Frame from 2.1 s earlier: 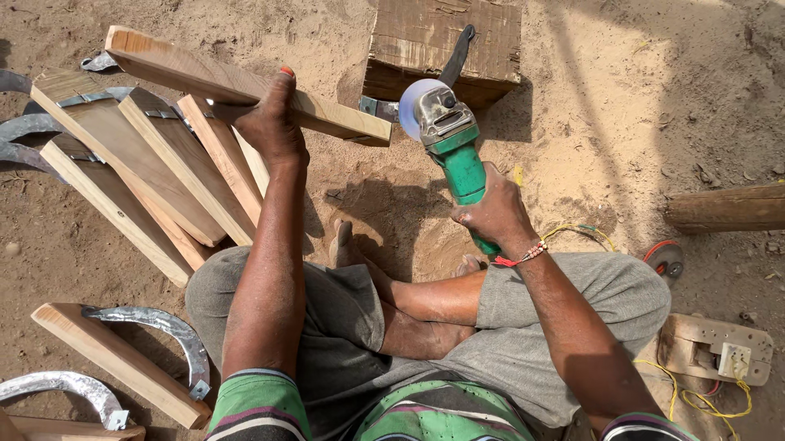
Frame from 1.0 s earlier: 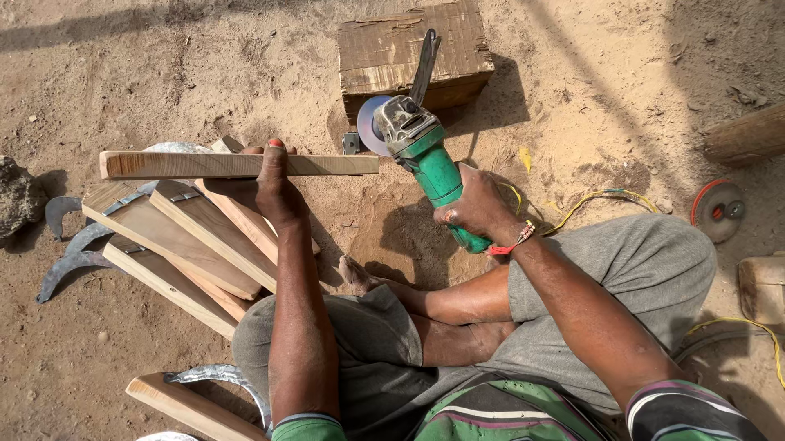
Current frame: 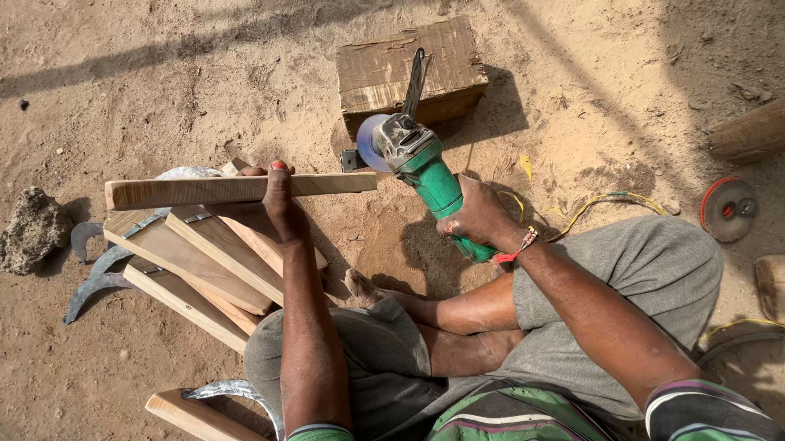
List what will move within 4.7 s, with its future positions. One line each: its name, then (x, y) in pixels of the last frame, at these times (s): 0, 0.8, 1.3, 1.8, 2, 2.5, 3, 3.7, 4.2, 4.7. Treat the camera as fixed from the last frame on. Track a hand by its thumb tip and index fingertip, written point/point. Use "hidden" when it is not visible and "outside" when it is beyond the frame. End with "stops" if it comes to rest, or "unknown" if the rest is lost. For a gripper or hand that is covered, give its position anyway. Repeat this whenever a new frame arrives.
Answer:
green angle grinder: (427, 174) (428, 133) (423, 162) (444, 106) (438, 113) (451, 108) (514, 78) (465, 153) (469, 128) (471, 115)
wooden board with curved blade: (243, 189) (228, 195) (231, 194) (225, 188) (226, 190) (225, 181) (336, 249) (444, 269) (458, 267) (457, 270)
left hand: (279, 168)/(256, 172) (267, 172)/(185, 186) (271, 172)/(187, 189) (271, 169)/(188, 177) (273, 168)/(195, 180) (275, 163)/(203, 163) (372, 235)/(313, 208) (464, 280)/(464, 278) (477, 273)/(469, 269) (478, 273)/(467, 268)
right hand: (442, 228)/(451, 197) (441, 184)/(454, 153) (431, 214)/(437, 193) (456, 160)/(471, 129) (449, 165)/(463, 131) (467, 158)/(477, 127) (522, 127)/(524, 107) (501, 190)/(492, 161) (497, 174)/(498, 143) (491, 163)/(498, 132)

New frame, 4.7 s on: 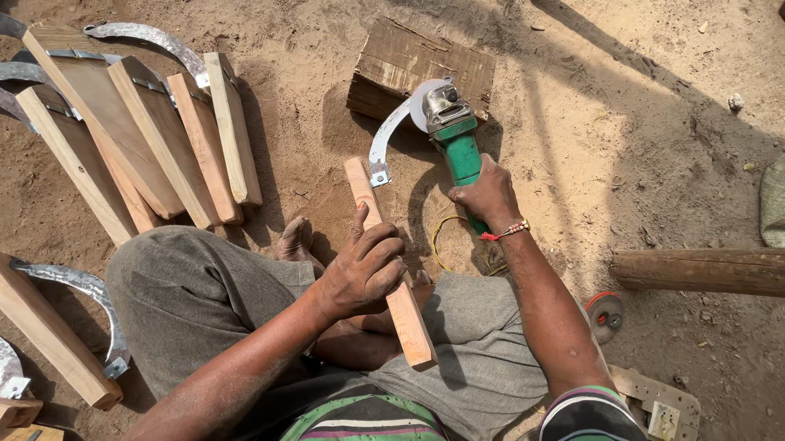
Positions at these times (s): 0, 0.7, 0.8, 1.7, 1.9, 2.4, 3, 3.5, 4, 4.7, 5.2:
green angle grinder: (457, 145) (469, 101) (454, 117) (401, 150) (394, 169) (477, 83) (429, 182) (468, 145) (433, 158) (493, 113) (600, 149)
wooden board with curved blade: (389, 261) (195, 64) (198, 64) (217, 95) (185, 71) (200, 76) (359, 261) (367, 260) (213, 94) (213, 86) outside
left hand: (404, 274)/(400, 262) (237, 78)/(183, 52) (239, 78)/(175, 49) (193, 76)/(201, 78) (193, 72)/(208, 74) (234, 91)/(207, 52) (364, 288)/(372, 274) (379, 274)/(379, 261) (264, 103)/(205, 74) (257, 90)/(197, 57) outside
right hand: (453, 193)/(471, 171) (460, 149)/(474, 131) (446, 166)/(460, 147) (398, 199)/(416, 179) (391, 219)/(407, 198) (466, 126)/(490, 110) (442, 231)/(446, 203) (461, 186)/(480, 167) (428, 205)/(434, 189) (477, 153)/(489, 140) (553, 185)/(561, 169)

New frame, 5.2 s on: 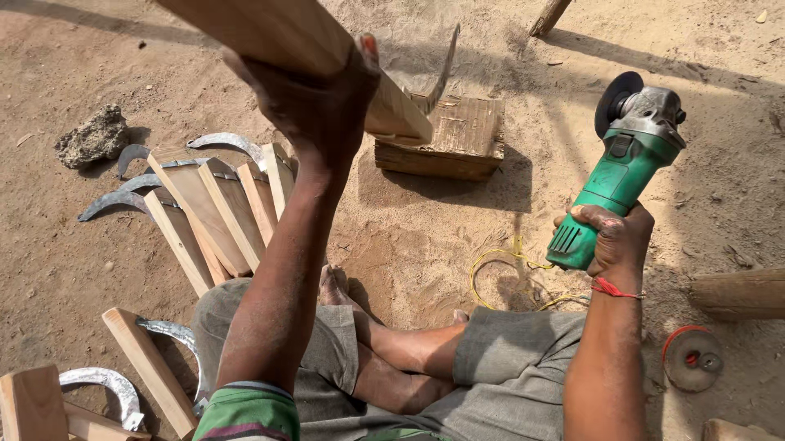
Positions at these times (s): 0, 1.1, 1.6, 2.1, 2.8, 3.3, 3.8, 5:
green angle grinder: (623, 169) (671, 177) (666, 182) (638, 182) (597, 222) (575, 242) (577, 239) (541, 190)
wooden board with curved blade: (325, 61) (453, 96) (425, 125) (417, 132) (173, 190) outside stops
wooden board with curved blade: (179, 241) (179, 241) (179, 241) (179, 241) (179, 241) (179, 241) (144, 258) (407, 231)
left hand: (370, 70)/(291, 57) (491, 20)/(454, 21) (460, 80)/(417, 21) (454, 127)/(417, 62) (202, 204)/(169, 150) (110, 280)/(86, 279) (146, 237)/(153, 263) (405, 271)/(407, 255)
right hand: (578, 212)/(587, 194) (620, 214)/(630, 200) (621, 214)/(630, 203) (603, 220)/(611, 208) (532, 228)/(540, 215) (345, 350)/(342, 341) (340, 351)/(340, 344) (527, 227)/(536, 211)

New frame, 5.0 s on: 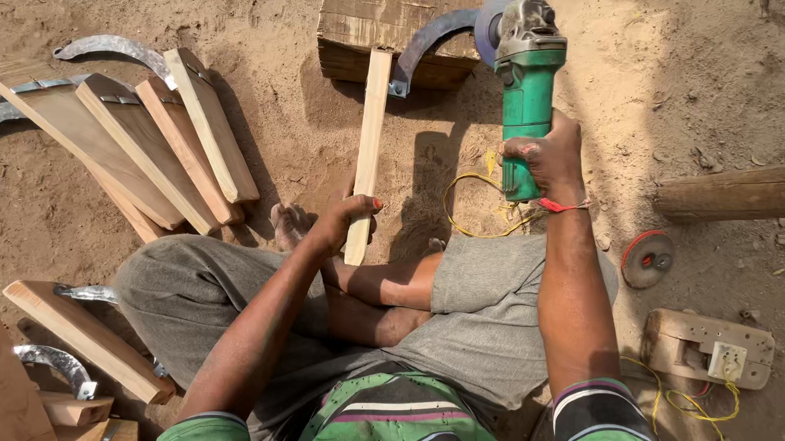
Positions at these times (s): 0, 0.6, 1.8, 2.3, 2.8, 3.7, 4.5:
green angle grinder: (527, 96) (500, 78) (485, 78) (481, 64) (465, 70) (463, 102) (468, 81)
wooden board with curved blade: (369, 157) (379, 155) (368, 150) (367, 142) (358, 132) (359, 144) (363, 145)
left hand: (371, 204)/(371, 183) (388, 191)/(388, 157) (376, 182)/(380, 181) (378, 191)/(370, 171) (360, 192)/(345, 180) (365, 198)/(346, 166) (368, 197)/(350, 172)
right hand: (510, 143)/(519, 123) (496, 133)/(512, 89) (483, 128)/(505, 89) (474, 118)/(497, 70) (470, 123)/(492, 85) (469, 147)/(489, 109) (473, 141)/(492, 103)

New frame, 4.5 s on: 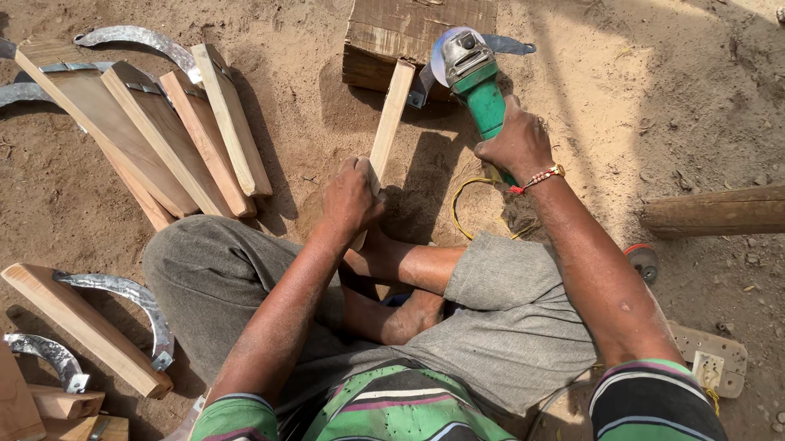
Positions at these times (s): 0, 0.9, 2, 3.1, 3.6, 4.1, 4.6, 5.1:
green angle grinder: (481, 96) (475, 79) (478, 95) (486, 93) (475, 109) (491, 85) (501, 86) (493, 84)
wooden board with curved blade: (384, 147) (388, 145) (382, 143) (381, 142) (377, 154) (374, 155) (361, 193) (381, 216)
left hand: (380, 199)/(364, 174) (384, 196)/(370, 172) (373, 201)/(361, 170) (367, 198)/(358, 170) (377, 204)/(359, 169) (372, 205)/(357, 186) (375, 236)/(348, 209) (409, 264)/(363, 190)
right hand: (483, 151)/(502, 118) (494, 135)/(507, 101) (481, 141)/(503, 109) (482, 149)/(504, 119) (475, 152)/(495, 124) (476, 139)/(502, 109) (481, 138)/(511, 100) (478, 133)/(504, 88)

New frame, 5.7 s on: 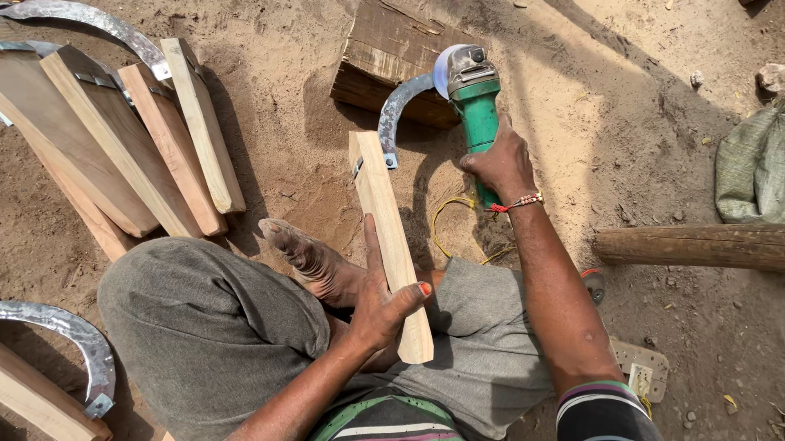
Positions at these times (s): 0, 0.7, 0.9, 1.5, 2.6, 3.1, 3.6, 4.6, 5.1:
green angle grinder: (478, 115) (457, 117) (464, 117) (435, 127) (443, 103) (458, 110) (472, 120) (439, 118) (473, 105)
wooden board with curved blade: (391, 245) (375, 221) (372, 216) (338, 203) (346, 202) (340, 217) stops
left hand: (420, 289)/(364, 219) (391, 261)/(355, 185) (387, 254)/(351, 183) (343, 241)/(351, 244) (360, 246)/(323, 190) (376, 230)/(349, 188) (491, 125)/(485, 143) (472, 111)/(471, 119) (494, 110)/(494, 127)
right hand: (471, 159)/(494, 126) (452, 162)/(475, 124) (452, 166)/(476, 126) (434, 175)/(452, 133) (442, 154)/(467, 115) (460, 157)/(486, 120) (463, 176)/(488, 132) (455, 174)/(468, 122) (463, 169)/(491, 116)

